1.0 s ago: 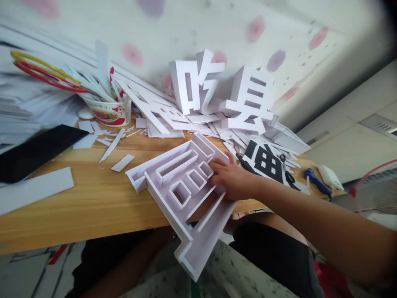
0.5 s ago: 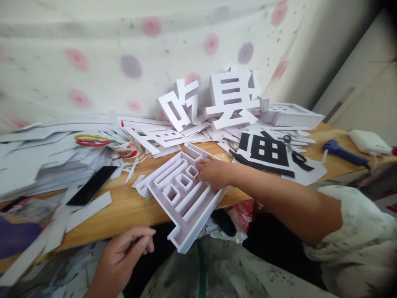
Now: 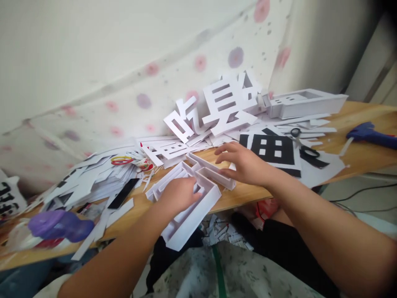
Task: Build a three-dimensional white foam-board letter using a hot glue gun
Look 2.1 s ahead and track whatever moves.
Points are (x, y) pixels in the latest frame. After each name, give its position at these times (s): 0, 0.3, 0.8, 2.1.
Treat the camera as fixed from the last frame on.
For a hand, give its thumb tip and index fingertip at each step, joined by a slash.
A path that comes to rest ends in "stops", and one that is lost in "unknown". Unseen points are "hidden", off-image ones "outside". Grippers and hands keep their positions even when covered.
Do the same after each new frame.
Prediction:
white foam-board letter with raised walls: (187, 197) (187, 195) (186, 194) (181, 188)
left hand: (199, 194)/(196, 188) (203, 189)/(195, 188) (195, 180)/(188, 181) (151, 192)/(148, 195)
right hand: (220, 170)/(216, 165) (232, 171)/(230, 169) (176, 269)/(168, 245) (225, 173)/(225, 175)

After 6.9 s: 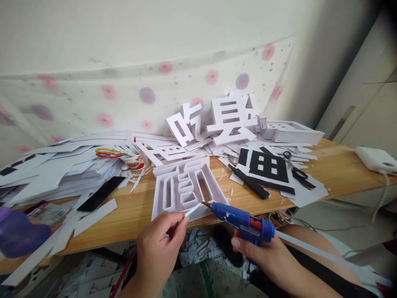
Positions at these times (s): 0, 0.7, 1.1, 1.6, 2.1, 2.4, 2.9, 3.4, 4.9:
small white foam strip: (194, 209) (188, 203) (190, 198) (193, 200) (193, 201) (193, 201) (191, 203) (190, 208) hidden
blue hot glue gun: (242, 222) (246, 226) (231, 243) (230, 243) (236, 244) (241, 235) (245, 233) (250, 223) (256, 230)
left hand: (182, 217)/(185, 222) (179, 208)/(177, 223) (184, 203)/(177, 222) (187, 205)/(178, 226) (188, 206)/(179, 227) (188, 206)/(179, 226) (184, 208)/(178, 225) (182, 210)/(179, 224) unknown
right hand: (232, 238)/(227, 228) (231, 240)/(232, 239) (221, 250)/(229, 256) (222, 247)/(234, 257) (226, 246)/(239, 255) (230, 241)/(241, 249) (230, 238)/(244, 248) (236, 240)/(233, 233) (252, 257)/(251, 247)

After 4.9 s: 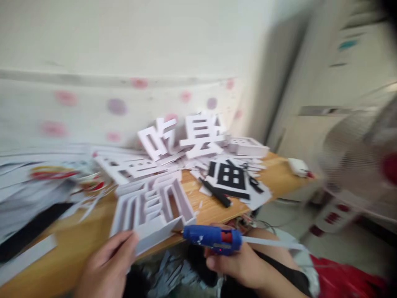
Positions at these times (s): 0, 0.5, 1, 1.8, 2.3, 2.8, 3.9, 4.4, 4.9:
small white foam strip: hidden hidden (170, 204) (177, 202) (179, 208) (182, 211) (183, 211) hidden hidden
blue hot glue gun: (212, 238) (281, 171) (280, 176) stops
right hand: (210, 264)/(212, 255) (281, 173)/(282, 170) (256, 182)/(255, 180) (201, 221)/(195, 219) (204, 220)/(198, 216) (214, 208)/(210, 206) (213, 211)/(207, 207) (193, 202)/(192, 205) (187, 210)/(191, 210)

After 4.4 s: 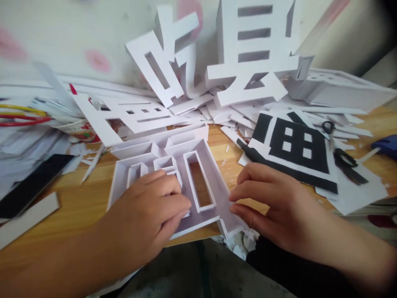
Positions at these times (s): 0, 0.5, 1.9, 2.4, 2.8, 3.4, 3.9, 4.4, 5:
right hand: (237, 206)/(235, 212) (216, 203)/(226, 210) (219, 201)/(225, 204) (220, 202)/(222, 206) (217, 200)/(216, 205) (205, 206)/(209, 210) (205, 203)/(209, 207) (205, 205)/(207, 211) (221, 207)/(221, 212)

